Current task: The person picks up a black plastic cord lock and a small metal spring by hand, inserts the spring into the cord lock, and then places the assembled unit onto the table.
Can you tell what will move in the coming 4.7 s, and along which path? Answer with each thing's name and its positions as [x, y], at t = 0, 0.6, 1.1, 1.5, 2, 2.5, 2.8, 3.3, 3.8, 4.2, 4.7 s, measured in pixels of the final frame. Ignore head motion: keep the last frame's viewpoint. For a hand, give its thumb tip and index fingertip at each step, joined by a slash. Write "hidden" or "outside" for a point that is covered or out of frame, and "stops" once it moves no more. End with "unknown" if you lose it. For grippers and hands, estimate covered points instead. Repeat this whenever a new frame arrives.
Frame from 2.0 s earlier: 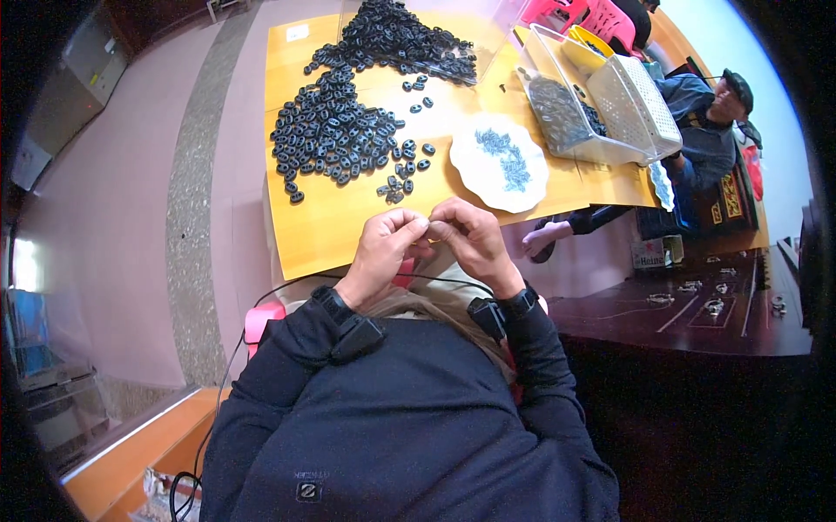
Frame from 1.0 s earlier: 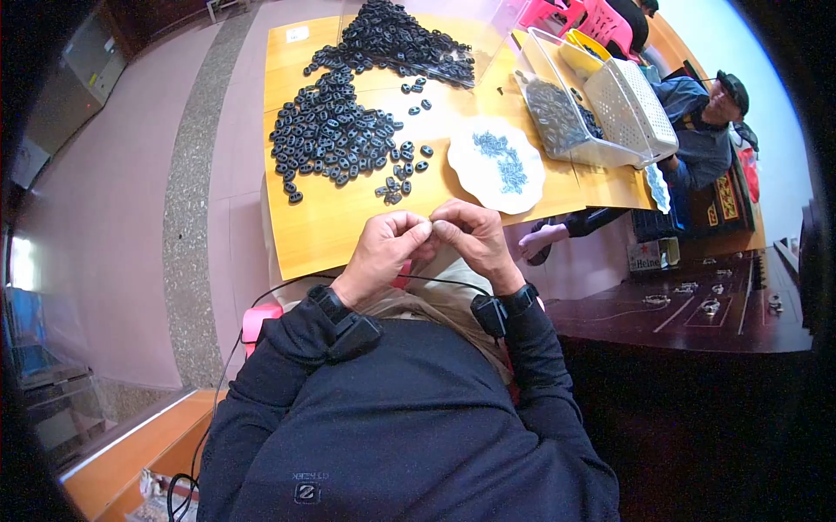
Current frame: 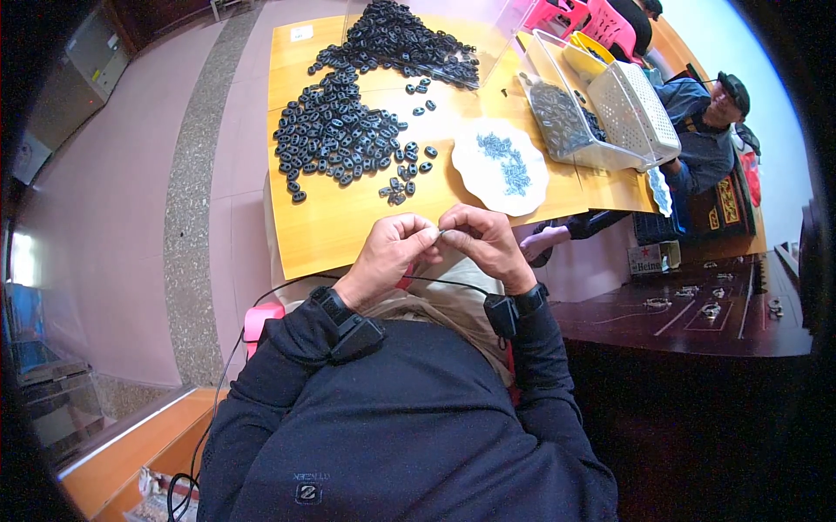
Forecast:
left hand: [435, 229]/[441, 237] [430, 223]/[435, 229] [429, 223]/[435, 229] [423, 220]/[430, 224] [422, 219]/[433, 221] [422, 220]/[428, 221] [427, 219]/[437, 226] [427, 223]/[435, 237] stops
right hand: [446, 234]/[443, 233] [439, 232]/[436, 228] [440, 232]/[439, 228] [437, 225]/[439, 220] [438, 223]/[436, 217] [442, 230]/[438, 223] stops

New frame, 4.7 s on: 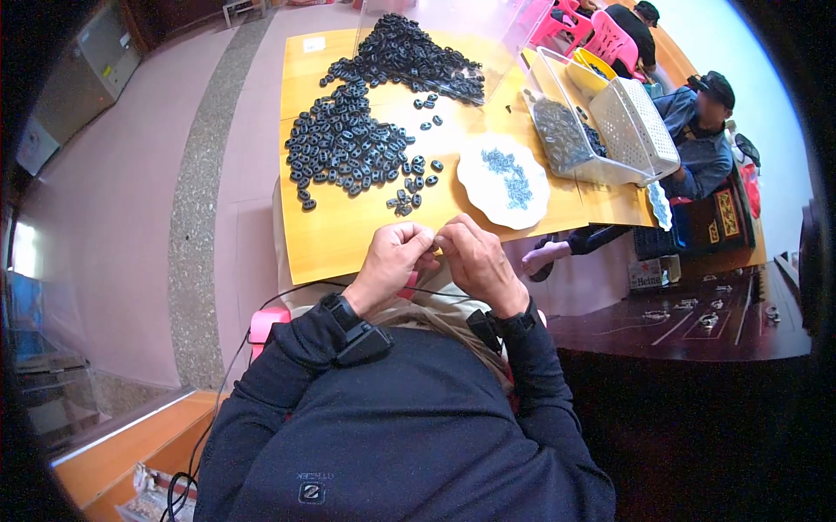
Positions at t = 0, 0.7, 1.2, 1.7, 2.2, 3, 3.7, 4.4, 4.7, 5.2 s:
left hand: [429, 232]/[437, 243] [435, 239]/[438, 249] [435, 234]/[436, 244] [428, 228]/[434, 240] [424, 227]/[434, 235] [426, 229]/[435, 231] [425, 232]/[428, 225] [426, 233]/[430, 227] stops
right hand: [444, 241]/[446, 237] [445, 242]/[453, 246] [454, 228]/[457, 248] [505, 192]/[509, 189] [433, 242]/[436, 227] [447, 229]/[443, 230] [444, 230]/[438, 231] [443, 232]/[438, 233] stops

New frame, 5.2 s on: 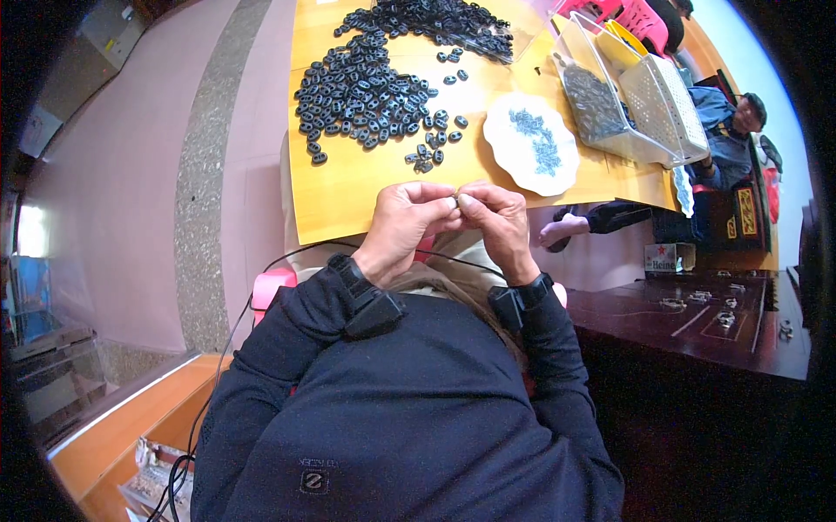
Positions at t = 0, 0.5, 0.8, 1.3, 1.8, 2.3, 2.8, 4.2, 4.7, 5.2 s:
black oval cord lock housing: [438, 157] [438, 157] [438, 157] [438, 157] [438, 157] [438, 157] [444, 166] [448, 182] stops
small black cord lock plunger: [456, 197] [457, 192] [456, 193] [456, 195] [452, 194] [429, 167] [427, 168] [436, 178] stops
left hand: [450, 198]/[454, 192] [450, 195]/[453, 188] [448, 194]/[451, 188] [448, 194]/[450, 187] [446, 195]/[447, 189] [419, 170]/[420, 162] [415, 167]/[416, 162] [427, 178]/[429, 171] stops
right hand: [465, 198]/[457, 199] [466, 193]/[458, 190] [465, 194]/[456, 190] [466, 192]/[456, 193] [462, 193]/[453, 194] [454, 167]/[450, 151] [447, 172]/[450, 157] [455, 188]/[448, 173] [449, 191]/[444, 173] [445, 193]/[442, 175]

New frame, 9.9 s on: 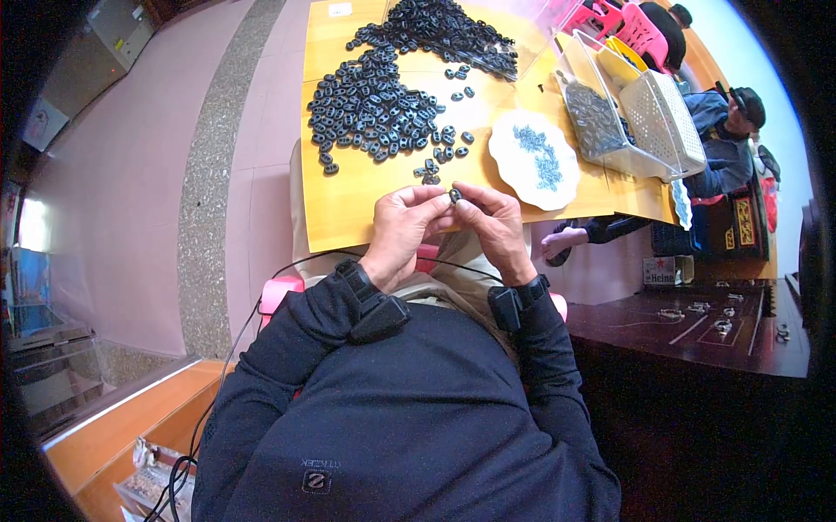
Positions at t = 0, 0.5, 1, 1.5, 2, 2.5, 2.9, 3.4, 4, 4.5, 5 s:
left hand: [443, 197]/[447, 192] [445, 198]/[448, 194] [448, 199]/[452, 196] [457, 204]/[458, 201] [454, 204]/[452, 200] [451, 207]/[447, 197] [450, 199]/[448, 200] [449, 197]/[448, 198] [426, 180]/[424, 180] [410, 170]/[408, 170] [406, 168]/[402, 167]
right hand: [460, 204]/[454, 186] [462, 205]/[454, 188] [465, 206]/[458, 189] [469, 212]/[460, 193] [454, 221]/[454, 196] [453, 219]/[451, 201] [581, 146]/[588, 136] [582, 127]/[585, 118] [477, 157]/[475, 154] [464, 167]/[455, 158] [452, 179]/[446, 168]

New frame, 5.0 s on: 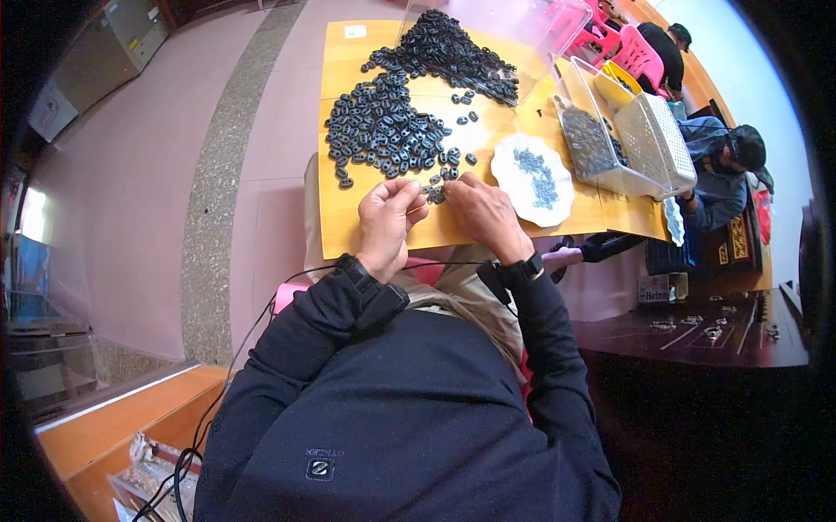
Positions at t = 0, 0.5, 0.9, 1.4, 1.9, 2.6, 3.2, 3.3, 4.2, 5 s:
small black cord lock plunger: hidden hidden [443, 194] [449, 202] [449, 205] [446, 203] [446, 206] [447, 207] [450, 211] [467, 220]
left hand: [415, 185]/[411, 184] [416, 186]/[412, 184] [417, 184]/[414, 186] [443, 197]/[447, 199] [441, 198]/[444, 196] [442, 205]/[445, 197] [442, 207]/[445, 200] [443, 208]/[445, 202] [446, 211]/[448, 205] [460, 217]/[470, 218]
right hand: [456, 197]/[451, 187] [451, 192]/[443, 178] [453, 192]/[453, 188] [452, 206]/[449, 208] [514, 196]/[518, 190] [533, 196]/[532, 192] [548, 195]/[544, 189] [540, 198]/[536, 192] [539, 191]/[529, 191] [469, 206]/[475, 196]

